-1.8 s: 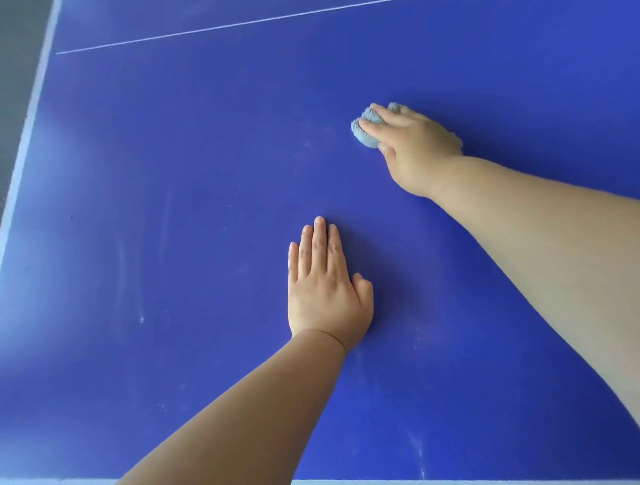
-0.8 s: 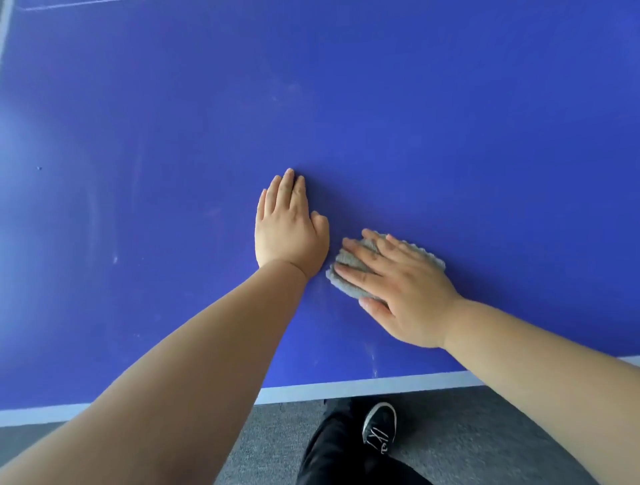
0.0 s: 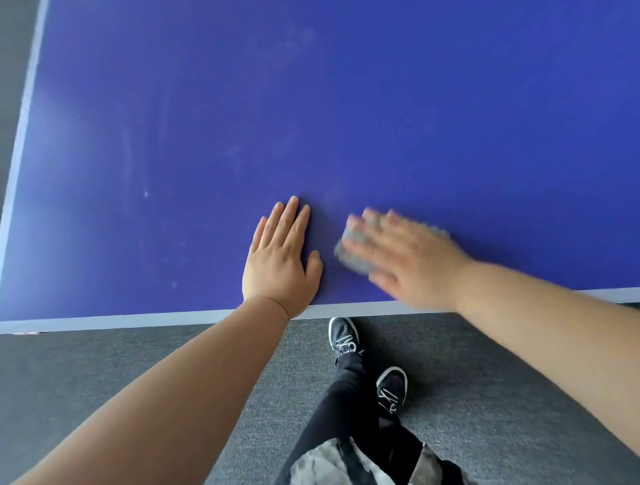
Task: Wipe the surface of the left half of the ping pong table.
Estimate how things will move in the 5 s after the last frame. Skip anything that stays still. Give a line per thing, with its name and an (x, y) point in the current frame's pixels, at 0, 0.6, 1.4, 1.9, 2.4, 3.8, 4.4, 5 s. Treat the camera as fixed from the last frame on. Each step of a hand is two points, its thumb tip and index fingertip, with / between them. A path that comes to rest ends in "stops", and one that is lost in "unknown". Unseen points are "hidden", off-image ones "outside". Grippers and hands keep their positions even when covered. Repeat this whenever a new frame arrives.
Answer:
small grey cleaning cloth: (375, 248) (386, 181) (319, 204) (316, 179) (286, 174) (263, 224) (270, 176) (299, 90)
left hand: (310, 249)/(301, 208) (301, 248)/(287, 207) (248, 245)/(241, 207) (230, 253)/(228, 216) (224, 254)/(223, 217) (226, 170)/(220, 132) (217, 146)/(220, 128) (237, 81)/(225, 53)
right hand: (373, 267)/(350, 234) (372, 200)/(377, 157) (295, 230)/(298, 186) (297, 194)/(300, 157) (268, 191)/(268, 156) (262, 250)/(237, 225) (269, 189)/(253, 165) (299, 104)/(286, 75)

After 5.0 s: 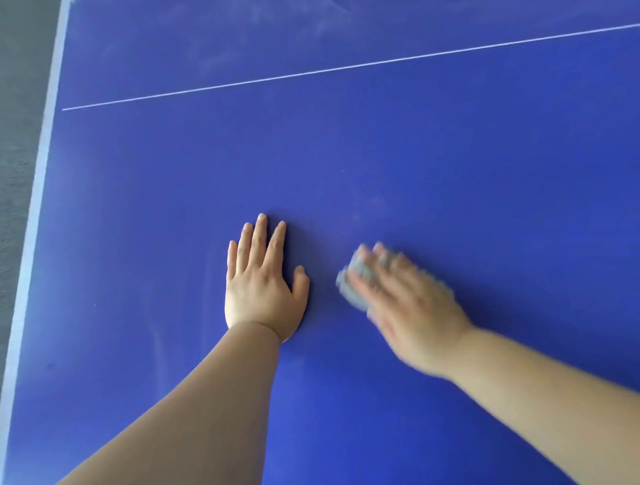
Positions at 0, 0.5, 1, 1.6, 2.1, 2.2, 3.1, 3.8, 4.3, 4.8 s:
small grey cleaning cloth: (376, 282) (352, 255) (346, 260) (326, 176) (311, 152) (337, 84) (268, 143) (265, 122) (291, 198) (282, 180)
left hand: (296, 267)/(277, 225) (293, 268)/(276, 225) (294, 267)/(275, 224) (250, 203)/(232, 168) (249, 201)/(232, 166) (249, 203)/(232, 167) (249, 201)/(214, 166) (254, 205)/(214, 166) (253, 203)/(218, 171) (242, 301)/(205, 259)
right hand: (377, 300)/(357, 262) (353, 273)/(329, 243) (347, 276)/(319, 255) (324, 188)/(305, 164) (310, 166)/(291, 137) (325, 97)/(322, 67) (270, 153)/(247, 140) (262, 138)/(243, 119) (288, 213)/(270, 190) (278, 198)/(260, 175)

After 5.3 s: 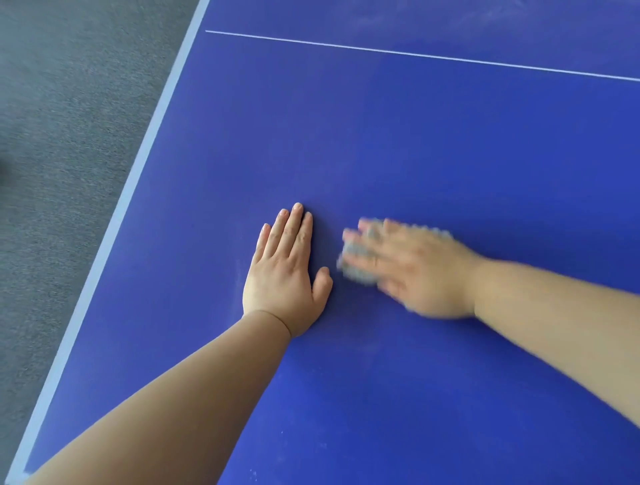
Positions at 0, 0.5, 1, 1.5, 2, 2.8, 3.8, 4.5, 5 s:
small grey cleaning cloth: (378, 254) (370, 302) (364, 352) (371, 342) (366, 334) outside outside (302, 409) (258, 418)
left hand: (320, 265)/(304, 213) (313, 262)/(303, 213) (315, 265)/(304, 213) (283, 351)/(285, 300) (263, 408)/(257, 347) (255, 409)/(256, 346) (231, 423)/(237, 367) (158, 425)/(152, 365) (158, 424)/(152, 364)
right hand: (378, 271)/(350, 248) (372, 333)/(337, 305) (355, 387)/(332, 341) (362, 366)/(346, 319) (338, 359)/(342, 303) outside outside (292, 428)/(294, 380) (256, 437)/(239, 391)

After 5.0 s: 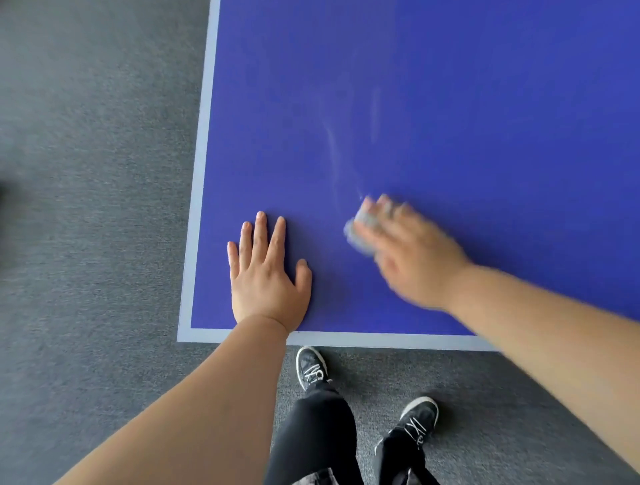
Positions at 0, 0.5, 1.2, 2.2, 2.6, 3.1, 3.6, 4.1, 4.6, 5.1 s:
small grey cleaning cloth: (382, 232) (367, 234) (360, 164) (332, 195) (357, 78) (359, 35) (353, 31) (392, 5) outside outside
left hand: (297, 260)/(275, 220) (293, 258)/(276, 220) (295, 260)/(276, 219) (288, 124)/(276, 89) (290, 128)/(276, 90) (289, 128)/(276, 91) (285, 125)/(276, 92) (302, 37)/(286, 5) stops
right hand: (383, 249)/(360, 216) (369, 250)/(345, 227) (353, 183)/(341, 151) (331, 215)/(308, 191) (346, 89)/(342, 63) (341, 49)/(341, 21) (338, 44)/(338, 15) (374, 16)/outside outside outside

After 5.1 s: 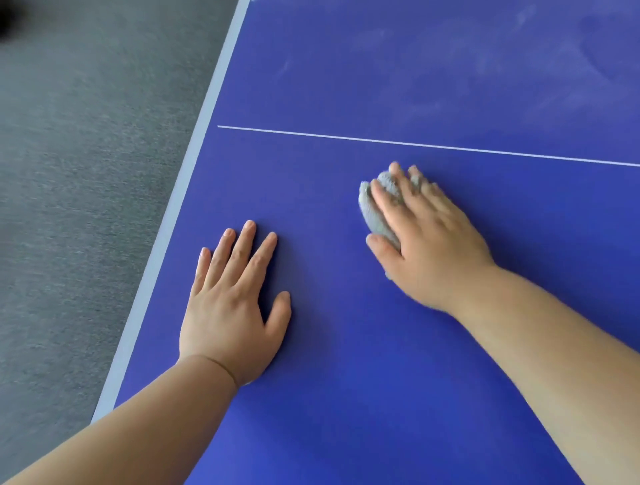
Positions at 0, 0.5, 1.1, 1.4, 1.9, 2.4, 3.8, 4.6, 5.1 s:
small grey cleaning cloth: (399, 213) (410, 199) (351, 145) (310, 245) (320, 265) (324, 289) (271, 314) outside outside
left hand: (281, 291)/(270, 235) (281, 290)/(269, 234) (282, 290)/(269, 233) (282, 289)/(252, 230) (283, 290)/(251, 229) (285, 290)/(248, 229) (169, 366)/(170, 298) (147, 475)/(164, 398) outside
right hand: (371, 232)/(378, 183) (383, 223)/(387, 174) (329, 162)/(331, 119) (309, 265)/(282, 226) (315, 288)/(293, 245) (318, 311)/(298, 269) (250, 333)/(249, 278) outside outside

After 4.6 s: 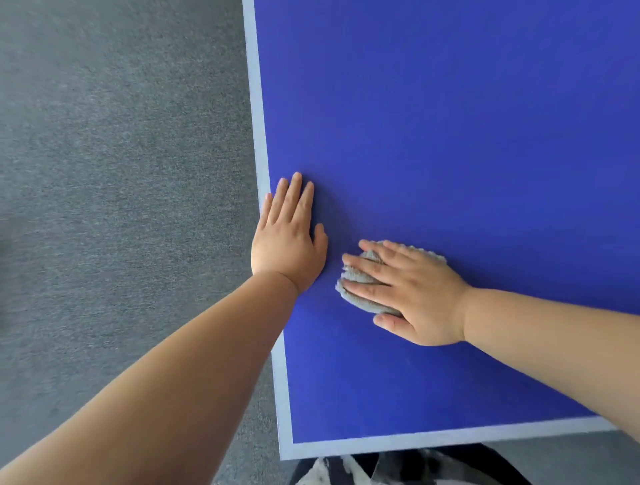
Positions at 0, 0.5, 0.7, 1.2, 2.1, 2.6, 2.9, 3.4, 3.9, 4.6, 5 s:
small grey cleaning cloth: (376, 279) (384, 318) (398, 323) (402, 382) (385, 398) (424, 354) (383, 379) (407, 367) (364, 397) (362, 367) (367, 383)
left hand: (315, 226)/(304, 186) (323, 289)/(310, 244) (323, 288)/(311, 243) (325, 289)/(311, 244) (327, 288)/(314, 243) (323, 288)/(311, 245) (326, 291)/(312, 245) (332, 291)/(317, 244) (331, 259)/(364, 224) stops
right hand: (374, 313)/(345, 277) (375, 354)/(350, 311) (398, 358)/(365, 317) (402, 418)/(372, 376) (359, 415)/(366, 366) (388, 367)/(410, 319) (357, 400)/(365, 349) (378, 369)/(405, 333) (337, 391)/(378, 367) (333, 335)/(385, 342) (349, 355)/(400, 363)

